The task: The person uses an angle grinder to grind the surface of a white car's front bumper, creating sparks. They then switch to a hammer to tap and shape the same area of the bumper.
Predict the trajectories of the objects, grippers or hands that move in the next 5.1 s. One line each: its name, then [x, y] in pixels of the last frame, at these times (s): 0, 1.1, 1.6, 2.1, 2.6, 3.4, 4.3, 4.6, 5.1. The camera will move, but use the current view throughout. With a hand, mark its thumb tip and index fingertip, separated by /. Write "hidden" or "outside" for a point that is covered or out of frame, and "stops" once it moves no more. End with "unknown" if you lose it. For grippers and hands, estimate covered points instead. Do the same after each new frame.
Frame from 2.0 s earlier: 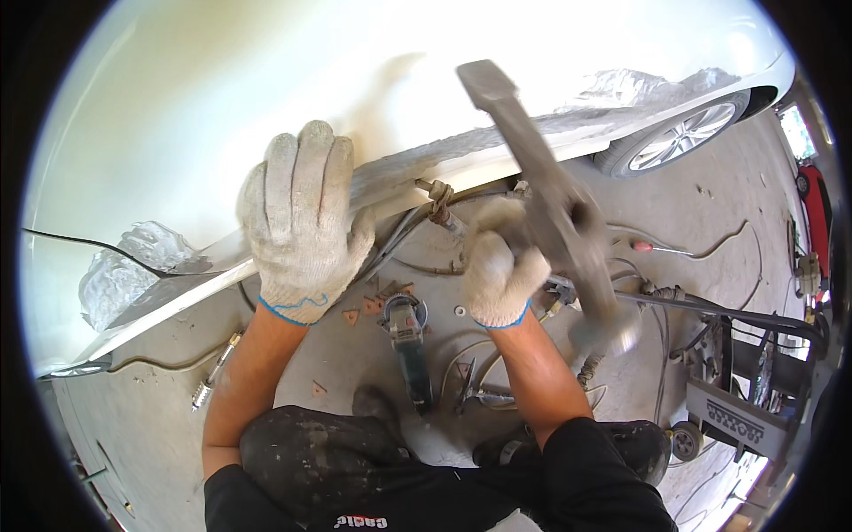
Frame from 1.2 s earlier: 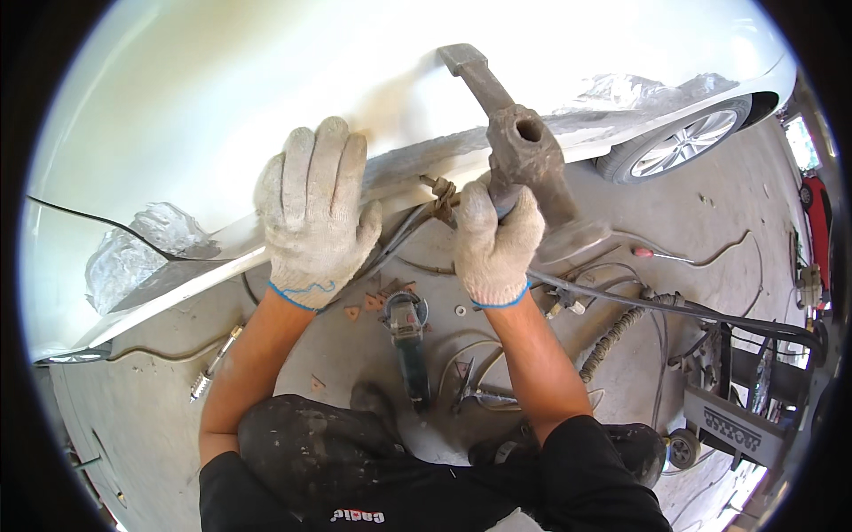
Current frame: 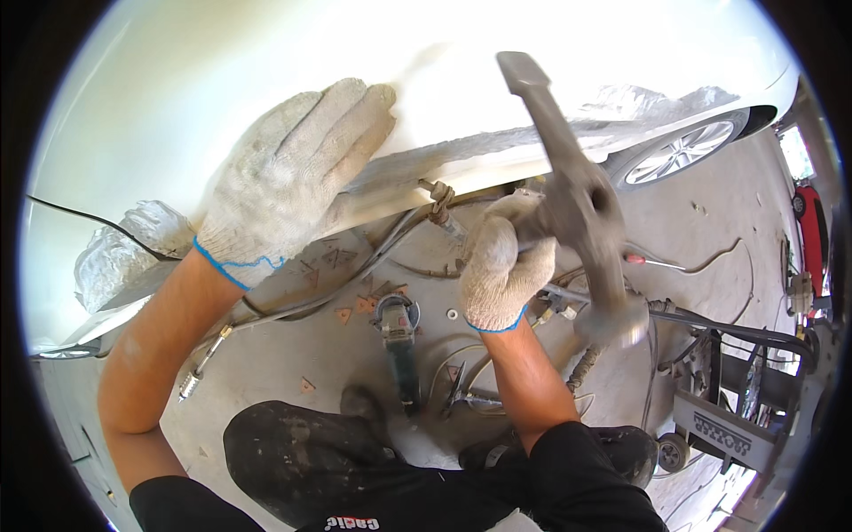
metal body hammer with blue grip: [580, 207] [506, 162] [587, 190] [526, 202] [531, 204] [468, 139] [617, 163] [596, 169] [591, 155]
left hand: [334, 193]/[375, 117] [334, 192]/[369, 116] [392, 179]/[451, 86] [350, 187]/[390, 117] [340, 219]/[371, 197] [347, 216]/[386, 187] [412, 124]/[469, 31] [367, 188]/[403, 104] [356, 199]/[385, 122]
right hand: [482, 211]/[482, 208] [455, 200]/[474, 185] [511, 203]/[506, 198] [470, 200]/[466, 186] [442, 195]/[462, 175] [437, 182]/[461, 177] [548, 195]/[523, 200] [524, 213]/[515, 210] [508, 194]/[511, 197]

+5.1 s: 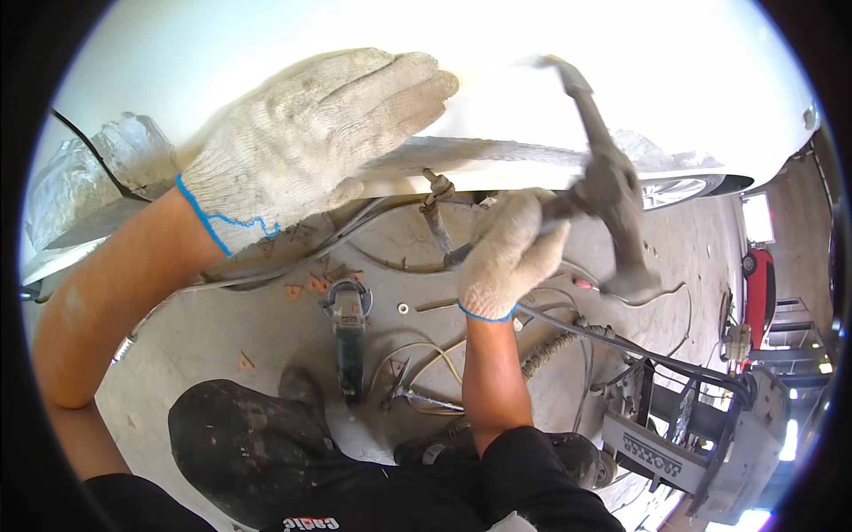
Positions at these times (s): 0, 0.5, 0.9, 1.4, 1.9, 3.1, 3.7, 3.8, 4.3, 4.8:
metal body hammer with blue grip: [603, 186] [601, 174] [621, 213] [612, 245] [603, 247] [650, 229] [646, 235] [644, 237] [648, 246] [646, 246]
left hand: [360, 170]/[424, 100] [378, 163]/[426, 99] [490, 124]/[551, 95] [358, 177]/[427, 112] [371, 174]/[425, 109] [399, 151]/[473, 65] [539, 133]/[610, 101] [489, 142]/[570, 105] [579, 142]/[642, 126] [515, 150]/[588, 134]
right hand: [523, 202]/[516, 204] [526, 187]/[522, 193] [562, 211]/[526, 222] [529, 227]/[513, 224] [516, 214]/[512, 211] [602, 215]/[583, 213] [603, 218]/[583, 213] [603, 220]/[583, 216] [617, 226]/[597, 223] [618, 230]/[598, 225]

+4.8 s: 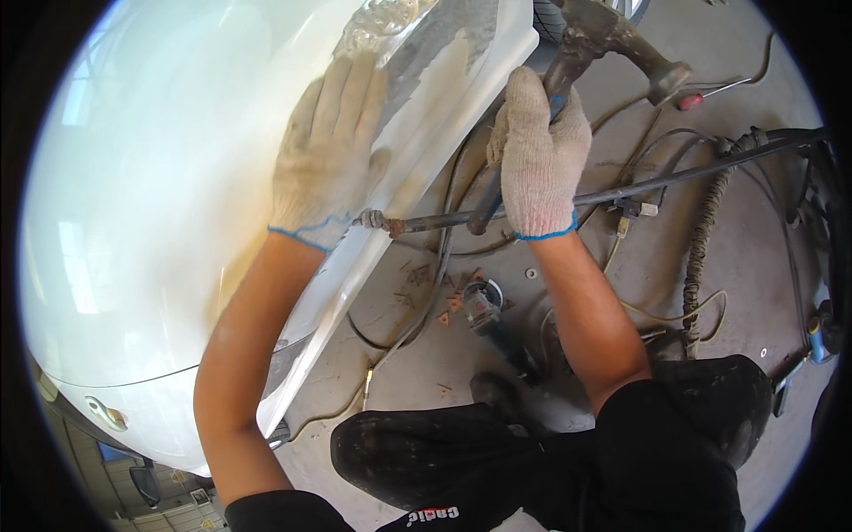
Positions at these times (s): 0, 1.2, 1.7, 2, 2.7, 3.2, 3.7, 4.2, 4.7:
metal body hammer with blue grip: [588, 32] [521, 23] [526, 27] [570, 6] [495, 40] [483, 36] [552, 27] [562, 13] [498, 28]
left hand: [381, 141]/[379, 65] [377, 135]/[390, 48] [377, 145]/[387, 67] [415, 84]/outside [396, 116]/[403, 23] [394, 116]/[403, 24] [434, 60]/outside [412, 93]/[411, 3] [393, 119]/[392, 32]
right hand: [517, 72]/[512, 88] [502, 70]/[508, 85] [483, 72]/[498, 77] [516, 49]/[518, 62] [480, 81]/[488, 87] [469, 81]/[483, 72] [513, 55]/[521, 55] [527, 45]/[528, 56] [484, 68]/[497, 64]

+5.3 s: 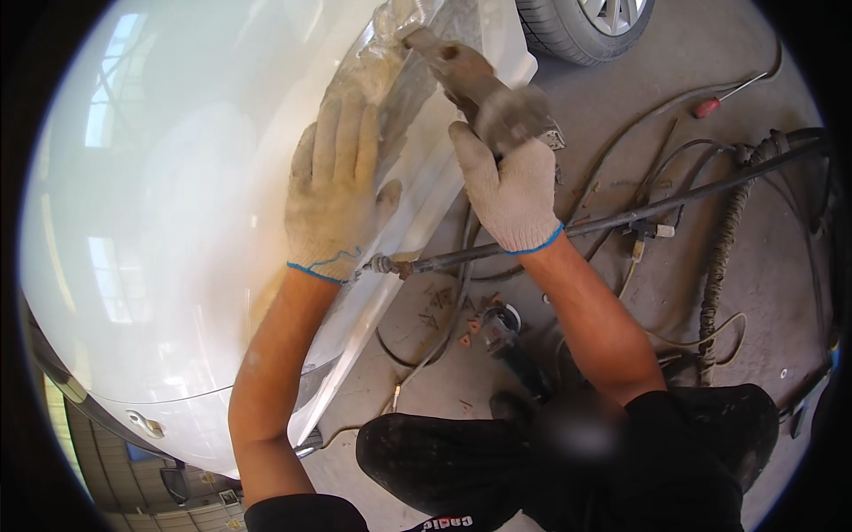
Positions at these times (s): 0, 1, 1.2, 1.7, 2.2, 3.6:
metal body hammer with blue grip: [471, 80] [504, 48] [458, 47] [447, 62] [528, 43] [487, 106]
left hand: [388, 183]/[370, 106] [391, 173]/[376, 90] [382, 195]/[368, 117] [384, 188]/[383, 120] [395, 164]/[382, 89] [355, 232]/[346, 177]
right hand: [452, 138]/[474, 125] [480, 105]/[493, 91] [451, 103]/[469, 91] [440, 118]/[459, 101] [493, 104]/[501, 116] [460, 164]/[476, 180]

